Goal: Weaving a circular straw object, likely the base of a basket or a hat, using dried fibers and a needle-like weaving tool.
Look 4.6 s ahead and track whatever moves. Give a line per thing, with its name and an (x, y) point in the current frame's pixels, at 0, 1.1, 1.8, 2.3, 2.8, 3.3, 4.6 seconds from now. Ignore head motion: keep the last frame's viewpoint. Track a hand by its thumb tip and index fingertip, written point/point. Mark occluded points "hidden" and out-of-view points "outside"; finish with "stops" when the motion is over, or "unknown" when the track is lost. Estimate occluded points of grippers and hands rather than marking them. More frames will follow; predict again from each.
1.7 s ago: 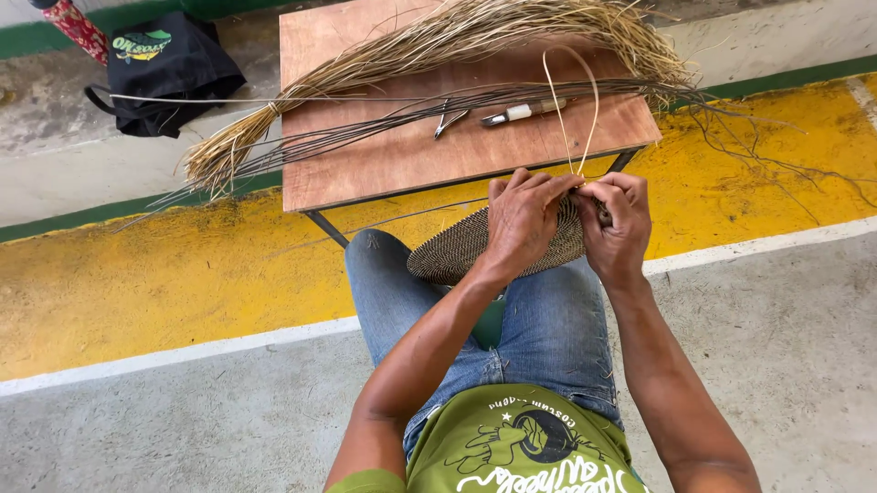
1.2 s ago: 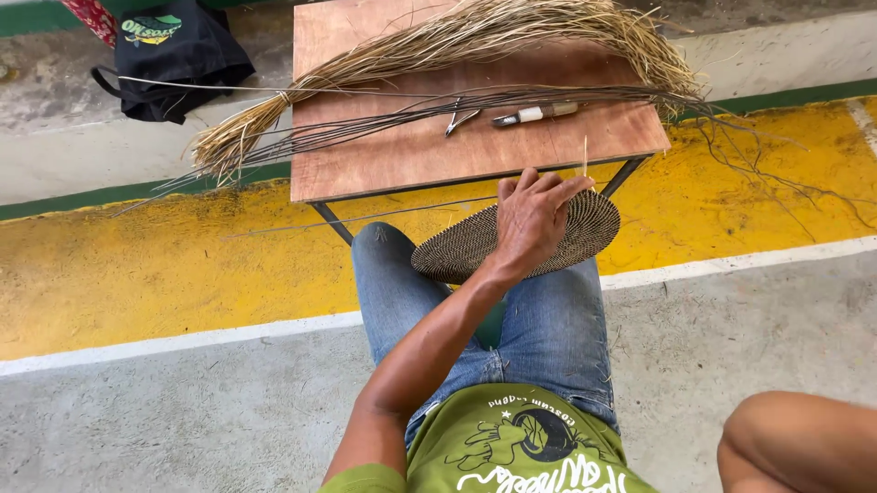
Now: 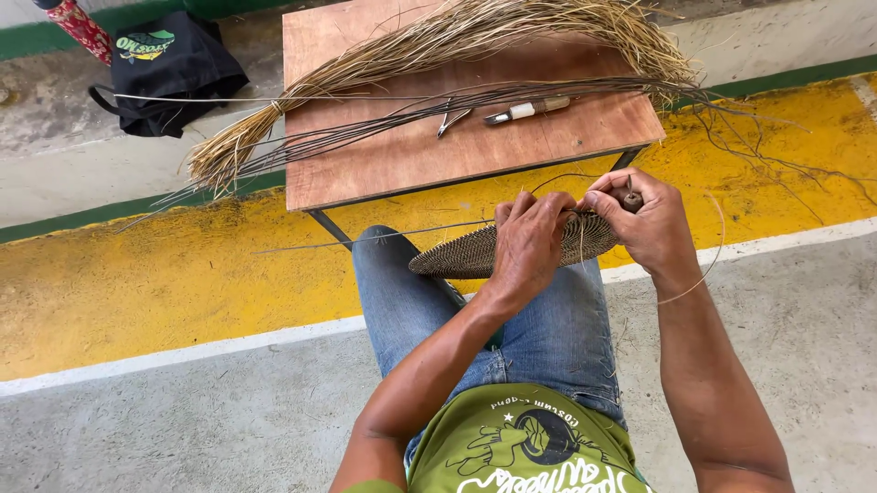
weaving awl with blue tip: (629, 201) (623, 205) (607, 236) (632, 227) (668, 202) (611, 211) (772, 285)
pale straw strand: (715, 253) (595, 179) (666, 219) (692, 138) (636, 121) (610, 52) (597, 194)
left hand: (573, 217)/(574, 204) (568, 216)/(577, 199) (551, 213)/(577, 189) (558, 216)/(579, 196) (554, 223)/(576, 204) (559, 213)/(563, 198) (573, 216)/(606, 196)
right hand: (589, 195)/(592, 191) (592, 192)/(595, 192) (589, 206)/(594, 198) (602, 199)/(603, 198) (628, 174)/(634, 158) (581, 196)/(582, 189) (833, 258)/(813, 263)

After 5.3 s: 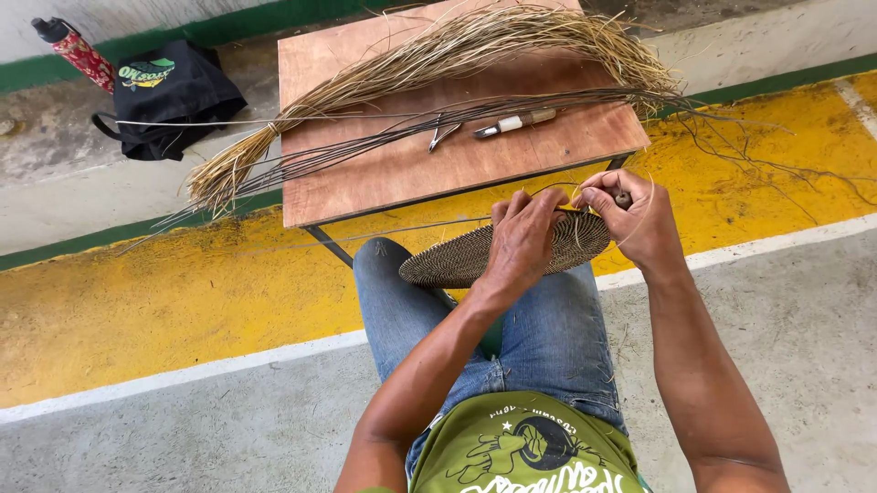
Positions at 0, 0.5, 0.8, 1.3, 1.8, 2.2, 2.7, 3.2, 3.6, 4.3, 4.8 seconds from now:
weaving awl with blue tip: (621, 200) (620, 203) (621, 201) (641, 222) (603, 188) (604, 244) (639, 237) (644, 242) (655, 226) (613, 204) (622, 185)
pale straw strand: (645, 212) (651, 219) (635, 237) (599, 180) (588, 162) (608, 154) (640, 116) (706, 166) (607, 127) (620, 88) (615, 95)
left hand: (564, 216)/(566, 201) (558, 217)/(562, 205) (554, 219)/(562, 206) (559, 219)/(562, 211) (559, 221)/(571, 205) (555, 219)/(574, 205) (558, 220)/(571, 202) (559, 222)/(572, 206) (553, 222)/(568, 208) (543, 217)/(563, 198) (545, 220)/(585, 191)
right hand: (587, 189)/(585, 187) (584, 194)/(582, 193) (583, 193)/(579, 195) (611, 201)/(622, 186) (569, 187)/(571, 188) (584, 216)/(588, 204) (600, 216)/(605, 200) (611, 213)/(616, 209) (623, 205)/(622, 189) (580, 191)/(583, 190) (583, 183)/(584, 181)

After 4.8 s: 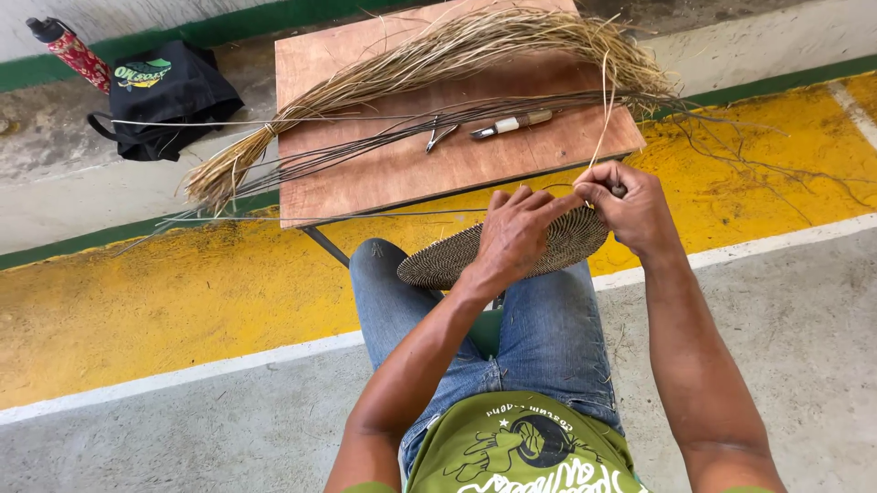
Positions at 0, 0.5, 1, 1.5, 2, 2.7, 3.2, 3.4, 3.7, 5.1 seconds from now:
weaving awl with blue tip: (617, 190) (615, 194) (628, 232) (603, 205) (612, 201) (604, 210) (600, 250) (601, 247) (623, 226) (682, 240)
pale straw strand: (608, 103) (591, 68) (534, 145) (542, 287) (656, 220) (593, 246) (631, 168) (615, 167) (580, 187) (685, 201)
left hand: (542, 225)/(580, 196) (535, 221)/(573, 193) (536, 219)/(563, 191) (543, 232)/(571, 203) (548, 227)/(559, 201) (546, 227)/(554, 214) (556, 219)/(557, 210) (557, 217)/(559, 205) (556, 217)/(562, 204) (551, 219)/(570, 203)
right hand: (579, 188)/(580, 187) (580, 182)/(582, 173) (623, 210)/(617, 213) (573, 187)/(569, 170) (577, 194)/(577, 191) (570, 207)/(569, 206) (577, 229)/(579, 213) (571, 229)/(573, 220) (592, 208)/(599, 198) (652, 197)/(646, 198)

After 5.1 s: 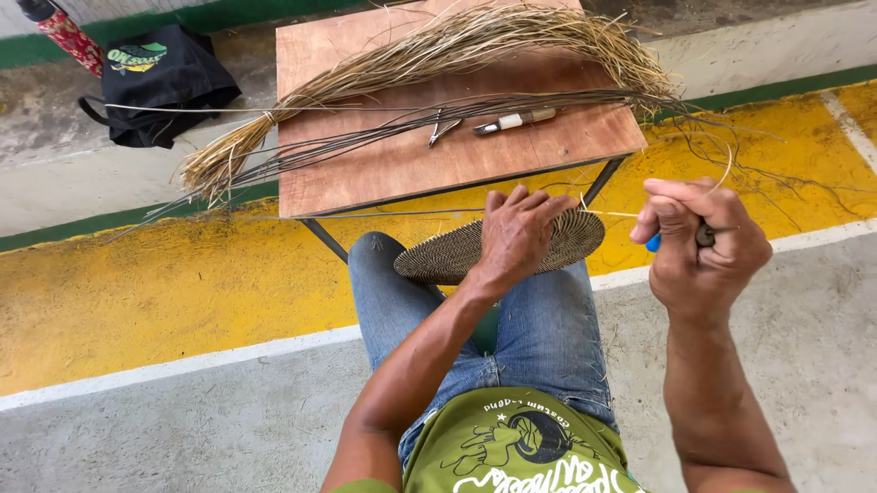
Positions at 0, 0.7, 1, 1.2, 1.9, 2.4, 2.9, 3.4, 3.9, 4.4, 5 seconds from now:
weaving awl with blue tip: (688, 238) (600, 237) (601, 241) (607, 207) (582, 238) (731, 269) (604, 205) (603, 214) (592, 216) (616, 223) (614, 203)
pale straw strand: (692, 200) (598, 128) (580, 112) (615, 88) (566, 102) (572, 261) (629, 209) (624, 222) (586, 233) (617, 196) (587, 171)
left hand: (553, 217)/(573, 202) (550, 225)/(567, 205) (549, 228)/(566, 211) (552, 224)/(564, 205) (541, 228)/(566, 197) (546, 222)/(574, 204) (548, 227)/(561, 198) (541, 228)/(556, 208) (545, 227)/(550, 218) (559, 220)/(558, 215) (548, 223)/(574, 204)
right hand: (659, 195)/(653, 196) (573, 218)/(578, 209) (573, 224)/(576, 215) (580, 191)/(585, 190) (561, 220)/(564, 210) (705, 234)/(703, 238) (569, 192)/(566, 191) (570, 200)/(565, 199) (564, 209)/(563, 204) (584, 202)/(587, 200) (581, 193)/(581, 185)

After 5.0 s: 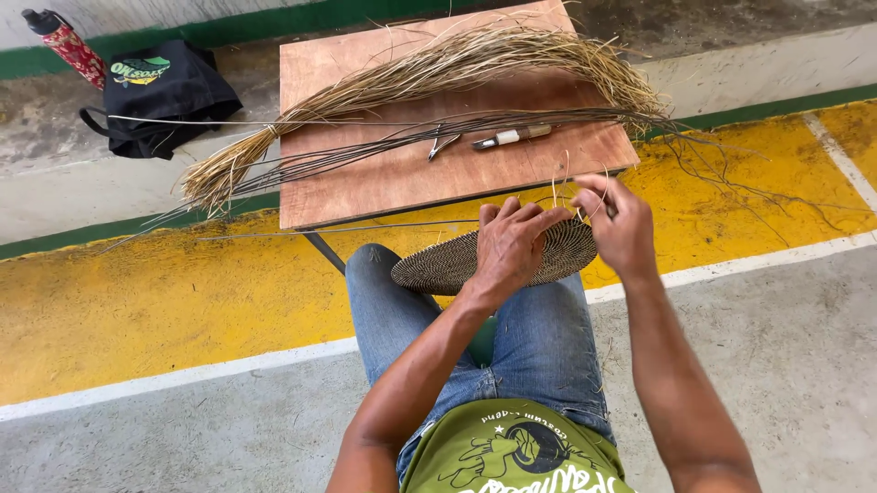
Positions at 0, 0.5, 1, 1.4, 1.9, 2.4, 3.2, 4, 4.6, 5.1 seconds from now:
weaving awl with blue tip: (608, 210) (659, 249) (618, 241) (627, 178) (612, 226) (729, 281) (621, 217) (603, 227) stops
pale straw strand: (582, 178) (648, 193) (650, 186) (622, 110) (556, 135) (607, 227) (606, 224) (604, 245) (611, 256) (612, 255)
left hand: (544, 229)/(569, 211) (542, 228)/(564, 207) (543, 229)/(566, 210) (552, 228)/(553, 211) (538, 232)/(565, 212) (545, 226)/(568, 207) (553, 233)/(562, 212) (547, 236)/(550, 224) stops
right hand: (577, 200)/(576, 192) (625, 216)/(627, 216) (588, 216)/(584, 211) (596, 142)/(591, 145) (593, 197)/(595, 190) (695, 257)/(695, 254) (582, 203)/(583, 197) (572, 208)/(577, 202) (571, 211)/(575, 206) (570, 215)/(572, 210)

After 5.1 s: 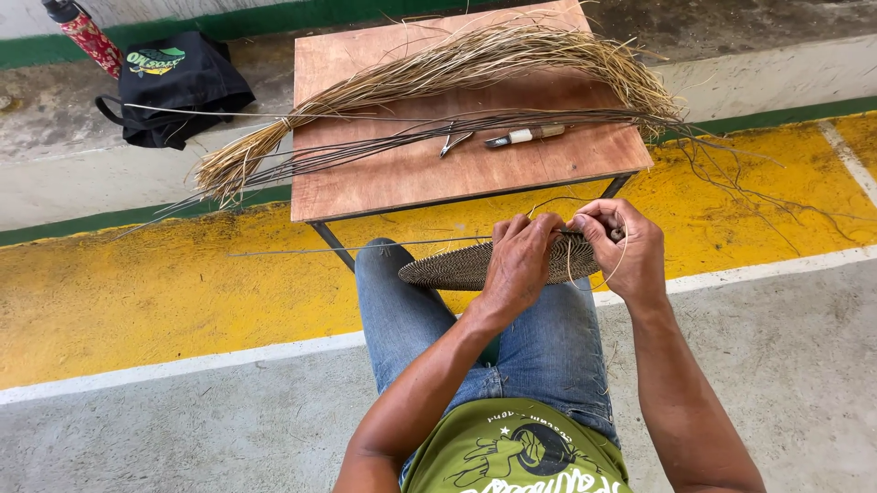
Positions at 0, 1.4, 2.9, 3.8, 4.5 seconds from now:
weaving awl with blue tip: (614, 233) (618, 213) (630, 188) (621, 263) (608, 222)
pale straw strand: (621, 257) (585, 190) (642, 110) (564, 149) (582, 234)
left hand: (557, 236)/(561, 226) (558, 233)/(585, 210) (560, 231)/(571, 209) (552, 232)/(571, 211) (557, 243)/(573, 220)
right hand: (580, 216)/(582, 211) (580, 195)/(582, 194) (599, 152)/(593, 154) (616, 246)/(614, 242) (573, 210)/(570, 203)

